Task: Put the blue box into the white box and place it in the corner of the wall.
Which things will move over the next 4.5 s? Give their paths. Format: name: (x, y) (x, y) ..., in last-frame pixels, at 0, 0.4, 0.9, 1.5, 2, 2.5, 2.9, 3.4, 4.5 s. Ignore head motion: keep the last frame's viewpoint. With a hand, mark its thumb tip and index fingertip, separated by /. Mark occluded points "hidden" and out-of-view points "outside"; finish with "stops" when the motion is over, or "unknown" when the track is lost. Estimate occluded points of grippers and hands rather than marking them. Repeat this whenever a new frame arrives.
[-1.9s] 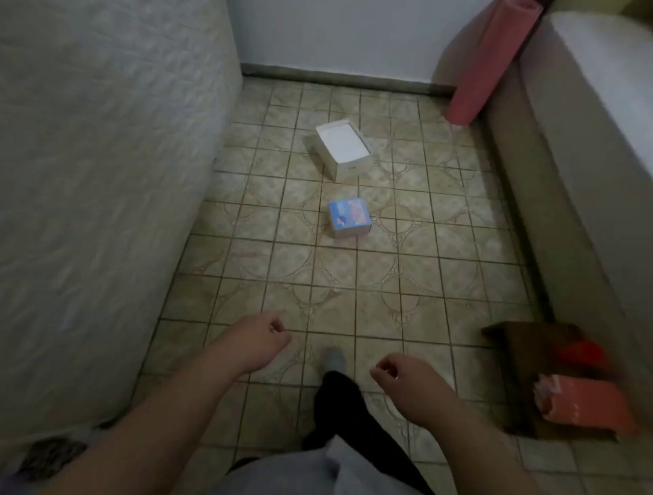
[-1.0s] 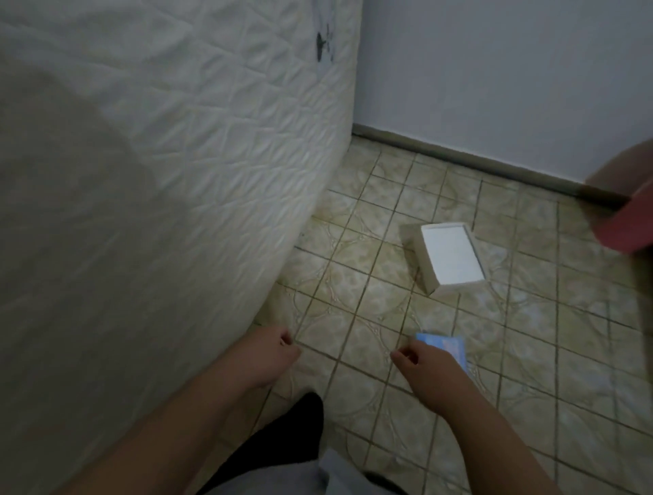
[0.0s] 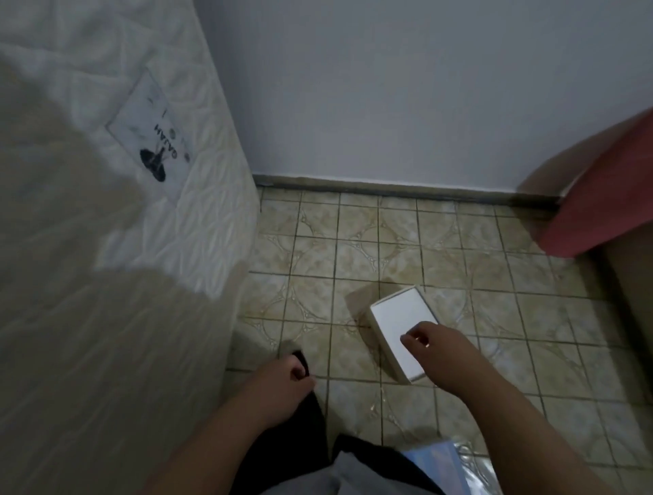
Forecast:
white cardboard box: (402, 327) (402, 327) (402, 327) (402, 327) (408, 333) (406, 330) (390, 295) (344, 233) (314, 208)
left hand: (315, 373)/(308, 373) (353, 268)/(345, 267) (400, 285)/(395, 283) (403, 288)/(400, 286) (397, 298)/(404, 289) (393, 292)/(399, 286) (365, 260)/(370, 253) (309, 215)/(311, 212) (286, 201)/(283, 199)
right hand: (403, 331)/(405, 334) (423, 318)/(421, 328) (436, 368)/(432, 374) (443, 363)/(458, 371) (435, 369)/(441, 373) (434, 367)/(432, 370) (423, 317)/(421, 320) (381, 237)/(381, 241) (348, 203)/(351, 206)

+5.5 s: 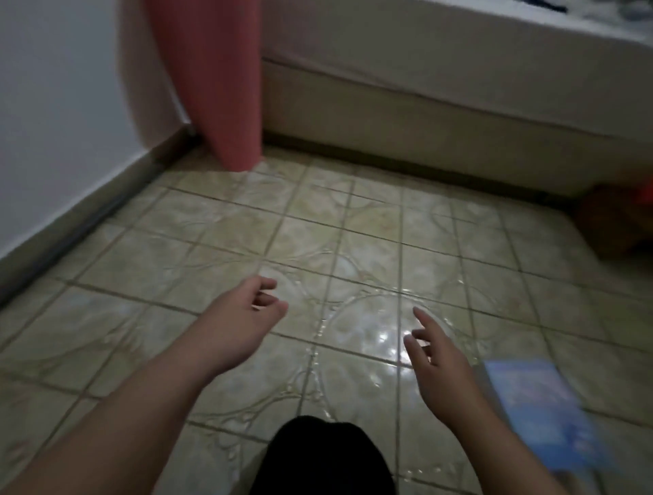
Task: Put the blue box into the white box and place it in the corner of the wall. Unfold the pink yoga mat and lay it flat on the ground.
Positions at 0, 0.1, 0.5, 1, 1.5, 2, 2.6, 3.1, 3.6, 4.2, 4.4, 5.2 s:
blue printed box: (541, 413) (541, 413) (538, 403) (526, 403) (475, 372) (337, 271) outside outside outside outside outside hidden
left hand: (291, 297)/(282, 282) (353, 307)/(346, 291) (474, 355)/(445, 332) (509, 404)/(490, 366) (460, 375)/(438, 345) (315, 283)/(285, 259) outside unknown
right hand: (405, 335)/(409, 305) (453, 342)/(458, 315) (561, 393)/(572, 369) (545, 419)/(552, 406) (496, 391)/(501, 373) (364, 285)/(372, 255) outside outside outside outside outside unknown

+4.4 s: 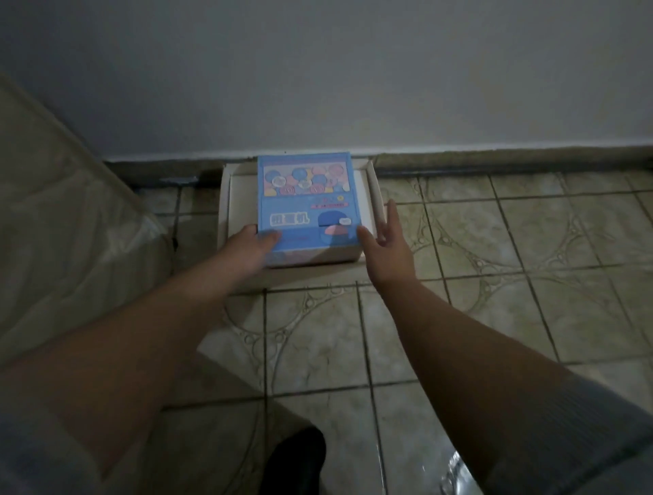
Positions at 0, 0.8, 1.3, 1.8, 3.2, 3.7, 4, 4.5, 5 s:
blue printed box: (307, 207) (438, 196) (438, 196) (438, 196) hidden hidden hidden hidden hidden

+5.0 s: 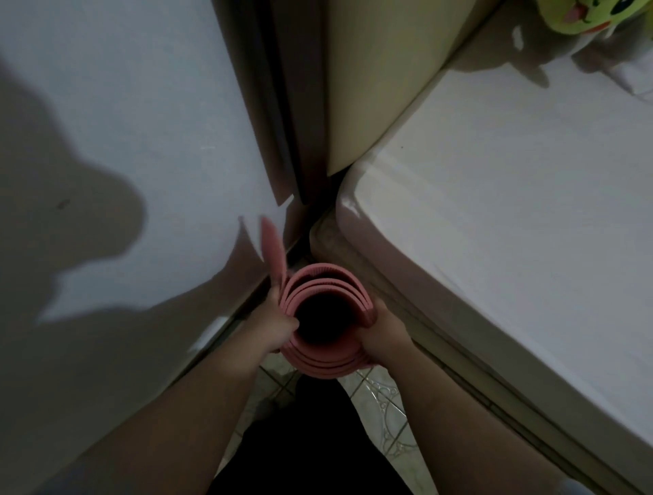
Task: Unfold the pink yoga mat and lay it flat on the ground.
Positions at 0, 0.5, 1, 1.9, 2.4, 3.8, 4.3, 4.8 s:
pink yoga mat: (324, 319) (327, 340) (344, 436) outside outside outside outside outside
left hand: (299, 325)/(286, 281) (290, 382)/(299, 332) outside outside unknown
right hand: (359, 331)/(366, 293) (378, 396)/(379, 345) outside unknown

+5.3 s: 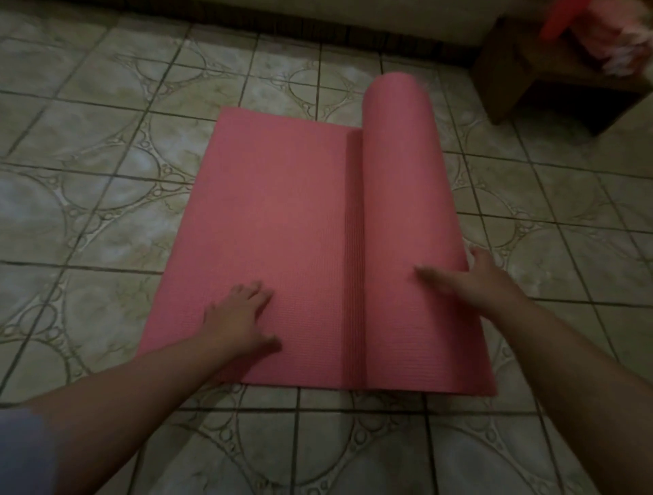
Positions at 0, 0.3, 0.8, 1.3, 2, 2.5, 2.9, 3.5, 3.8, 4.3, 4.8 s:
pink yoga mat: (332, 245) (326, 253) (299, 282) (323, 283) (266, 278) (317, 284) (313, 282) (294, 289) (302, 285) (278, 280) (287, 282)
left hand: (282, 342)/(271, 286) (259, 363)/(251, 296) (220, 383)/(208, 316) (260, 389)/(246, 307) (186, 381)/(170, 320) (293, 360)/(271, 295) (275, 380)/(259, 295) (259, 372)/(236, 288) (286, 372)/(260, 291) (256, 370)/(234, 288) (253, 350)/(239, 293)
right hand: (412, 264)/(464, 251) (431, 301)/(437, 295) (432, 342)/(477, 307) (476, 315)/(489, 308) (370, 308)/(419, 297) (522, 329)/(513, 332) (502, 353)/(500, 327) (467, 341)/(492, 308) (505, 302)/(494, 314) (410, 324)/(457, 311) (478, 323)/(530, 327)

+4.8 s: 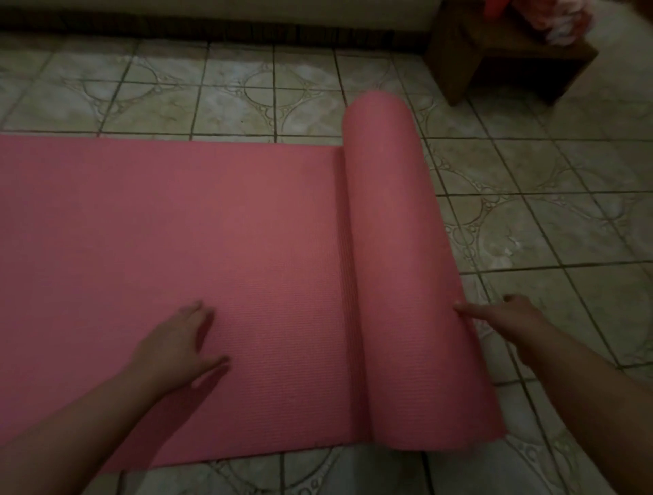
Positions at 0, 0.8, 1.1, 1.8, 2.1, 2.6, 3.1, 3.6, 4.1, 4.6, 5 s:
pink yoga mat: (255, 286) (269, 282) (263, 285) (284, 282) (277, 286) (309, 284) (300, 281) (318, 286) (328, 285) (351, 279) (381, 286)
left hand: (229, 359)/(210, 303) (238, 385)/(207, 305) (221, 389)/(187, 309) (290, 365)/(260, 291) (263, 368)/(224, 293) (294, 355)/(260, 287) (288, 362)/(252, 291) (276, 355)/(266, 294) (302, 370)/(290, 309) (327, 379)/(324, 306) (328, 380)/(326, 303)
right hand: (447, 300)/(500, 298) (438, 313)/(459, 278) (438, 311)/(478, 286) (434, 315)/(466, 262) (411, 323)/(417, 266) (480, 309)/(530, 277) (452, 328)/(482, 262) (506, 317)/(547, 263) (464, 349)/(492, 282) (535, 324)/(547, 265) (628, 292)/(612, 269)

